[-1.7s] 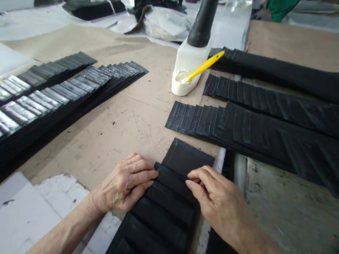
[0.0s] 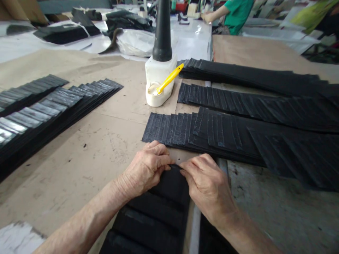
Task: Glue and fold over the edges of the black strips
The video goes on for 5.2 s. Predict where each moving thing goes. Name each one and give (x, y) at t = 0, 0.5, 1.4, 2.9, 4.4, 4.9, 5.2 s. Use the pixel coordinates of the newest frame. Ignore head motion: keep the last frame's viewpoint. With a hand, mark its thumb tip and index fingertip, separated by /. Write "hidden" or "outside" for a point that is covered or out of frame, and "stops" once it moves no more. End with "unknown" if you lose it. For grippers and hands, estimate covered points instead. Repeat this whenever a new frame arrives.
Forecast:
stack of black strips: (154, 215) (154, 215) (152, 217) (142, 204) (160, 248) (153, 242) (150, 245)
left hand: (168, 162)/(176, 164) (164, 168)/(175, 165) (161, 168)/(175, 166) (125, 180)/(136, 181) outside/(154, 219) outside/(163, 218) outside/(163, 218)
right hand: (185, 167)/(179, 169) (182, 175)/(171, 167) (182, 176)/(174, 166) (162, 168)/(152, 156) (189, 210)/(182, 203) (187, 224)/(178, 206) (187, 201)/(185, 198)

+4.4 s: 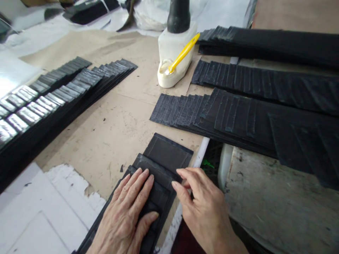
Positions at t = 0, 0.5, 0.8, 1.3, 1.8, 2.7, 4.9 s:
stack of black strips: (154, 198) (150, 194) (148, 196) (146, 193) (145, 192) (147, 190) (117, 246)
left hand: (153, 212)/(152, 179) (156, 211)/(159, 180) (156, 209)/(159, 180) (156, 207)/(161, 179) (157, 208)/(160, 180) (155, 209)/(161, 180) outside/(92, 243)
right hand: (182, 179)/(177, 173) (178, 188)/(174, 175) (182, 172)/(182, 171) (183, 184)/(174, 177) (177, 180)/(177, 187) (187, 204)/(177, 186) outside/(88, 229)

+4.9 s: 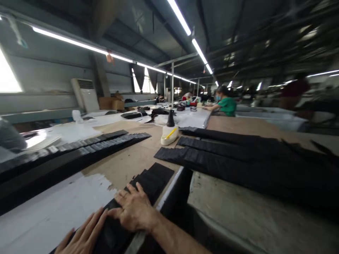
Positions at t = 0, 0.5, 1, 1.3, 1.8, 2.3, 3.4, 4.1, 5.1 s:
stack of black strips: (122, 215) (152, 178) (103, 229) (89, 251) (87, 253) (112, 228) (121, 218) (118, 215) (85, 225)
left hand: (107, 252)/(104, 215) (188, 182)/(185, 163) outside/(72, 226) outside/(75, 226) outside/(80, 224) (137, 207)/(122, 190) (153, 221)/(133, 180) (127, 198)/(129, 186) (95, 236)/(91, 213)
right hand: (108, 213)/(112, 195) (136, 193)/(139, 174) (154, 170)/(154, 165) (156, 168)/(157, 163) (159, 163)/(161, 165) (163, 158)/(165, 156) (163, 163)/(167, 162) (147, 185)/(146, 184) (155, 180)/(154, 167)

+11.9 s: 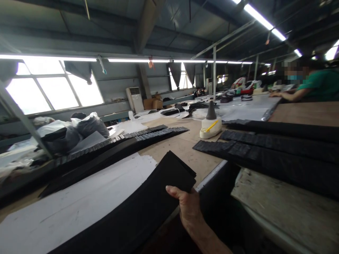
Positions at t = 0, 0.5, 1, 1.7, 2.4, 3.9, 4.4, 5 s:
stack of black strips: (135, 215) (146, 205) (140, 206) (146, 201) (161, 169) (169, 165) (169, 164) (173, 165)
right hand: (168, 185)/(172, 181) (167, 181)/(168, 178) (164, 182)/(168, 169) (164, 178)/(166, 172) (172, 151)/(172, 151) (177, 156)/(186, 159) (178, 160)/(181, 166) (201, 160)/(201, 158)

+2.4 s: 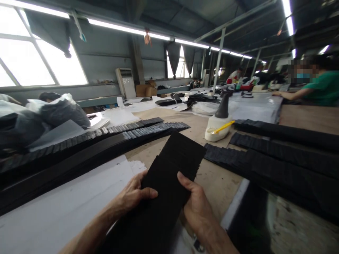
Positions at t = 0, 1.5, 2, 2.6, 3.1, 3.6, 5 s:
stack of black strips: (159, 201) (170, 187) (170, 185) (176, 188) (180, 187) (182, 186) (185, 181)
right hand: (177, 172)/(175, 166) (181, 173)/(191, 173) (184, 181)/(186, 186) (215, 180)/(214, 174) (214, 176)/(210, 173) (214, 176)/(209, 172) (212, 172)/(212, 183)

